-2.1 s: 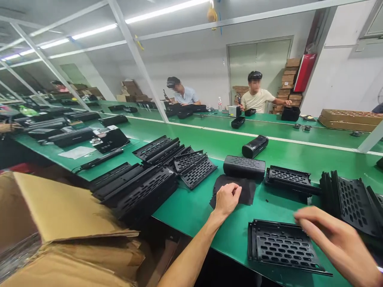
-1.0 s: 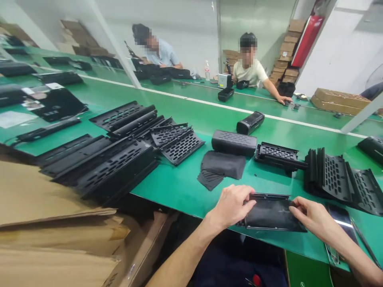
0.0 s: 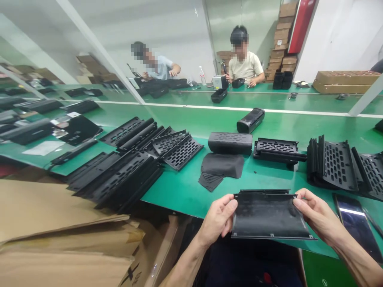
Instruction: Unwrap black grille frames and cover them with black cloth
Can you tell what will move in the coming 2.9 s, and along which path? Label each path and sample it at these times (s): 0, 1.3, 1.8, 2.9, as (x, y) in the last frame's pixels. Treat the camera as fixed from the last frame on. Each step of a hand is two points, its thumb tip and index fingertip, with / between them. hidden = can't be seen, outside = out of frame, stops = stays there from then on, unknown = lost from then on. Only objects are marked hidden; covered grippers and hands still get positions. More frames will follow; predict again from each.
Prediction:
black cloth piece: (267, 216) (265, 227) (266, 230) (268, 216)
black grille frame: (267, 216) (265, 225) (266, 228) (268, 215)
left hand: (237, 199)/(237, 204) (236, 222)/(241, 207) (234, 226)/(240, 207) (241, 218)/(244, 200)
right hand: (294, 198)/(296, 202) (290, 204)/(286, 202) (294, 211)/(289, 203) (294, 203)/(288, 198)

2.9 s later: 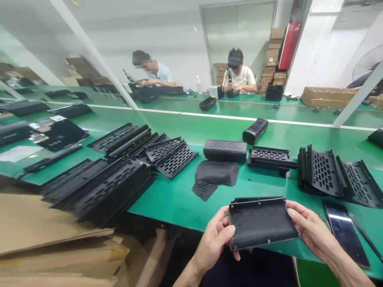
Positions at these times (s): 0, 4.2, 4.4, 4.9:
black Merkury speaker: hidden (215, 183) (213, 175) (231, 162)
left hand: (236, 227)/(239, 209) (188, 210)/(212, 167) (185, 194)/(201, 158) (160, 190)/(159, 129)
right hand: (287, 210)/(281, 206) (234, 192)/(223, 150) (233, 185)/(225, 147) (251, 175)/(265, 135)

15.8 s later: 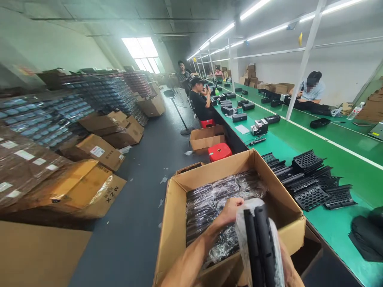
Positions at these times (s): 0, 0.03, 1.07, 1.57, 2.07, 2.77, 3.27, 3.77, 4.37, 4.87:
clear bubble wrap bag: (254, 235) (258, 235) (245, 211) (243, 209) (251, 209) (241, 222) (225, 208) (225, 209) (222, 218) (221, 212)
black grille frame: (254, 247) (258, 245) (226, 208) (229, 206) hidden hidden hidden hidden hidden hidden
black grille frame: (266, 243) (270, 241) (237, 221) (238, 218) (248, 214) (220, 210) (206, 203) hidden hidden hidden
left hand: (248, 206)/(245, 211) (247, 208)/(243, 212) (222, 201)/(223, 191) (219, 198)/(218, 197) unknown
right hand: (268, 226)/(252, 237) (269, 225)/(254, 235) (256, 194)/(253, 195) (242, 209)/(242, 212) (256, 207)/(257, 207) (241, 213)/(244, 211) (239, 219)/(238, 210) (246, 214)/(240, 214) (234, 212)/(231, 215) (228, 206)/(227, 211)

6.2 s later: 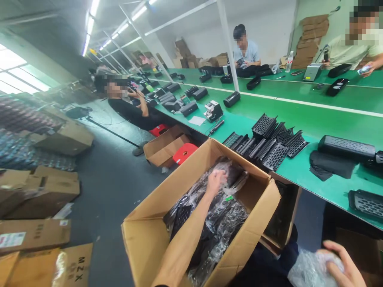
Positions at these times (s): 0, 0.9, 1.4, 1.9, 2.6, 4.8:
clear bubble wrap bag: (314, 269) (247, 263) (251, 250) (254, 245) (257, 240) (234, 261)
clear plastic wrap bag: (226, 175) (215, 213) (210, 222) (228, 219) (251, 214) (225, 248)
black grille frame: (230, 175) (221, 209) (214, 226) hidden hidden hidden
plastic-wrapped black grille frame: hidden hidden hidden (191, 205) (192, 229) (208, 194)
left hand: (223, 170)/(224, 173) (197, 220)/(205, 214) (203, 206)/(204, 196) (177, 218)/(175, 217) (159, 233)/(167, 228) (204, 199)/(209, 197)
right hand: (325, 257)/(321, 248) (237, 210)/(230, 203) (231, 209)/(232, 212) unknown

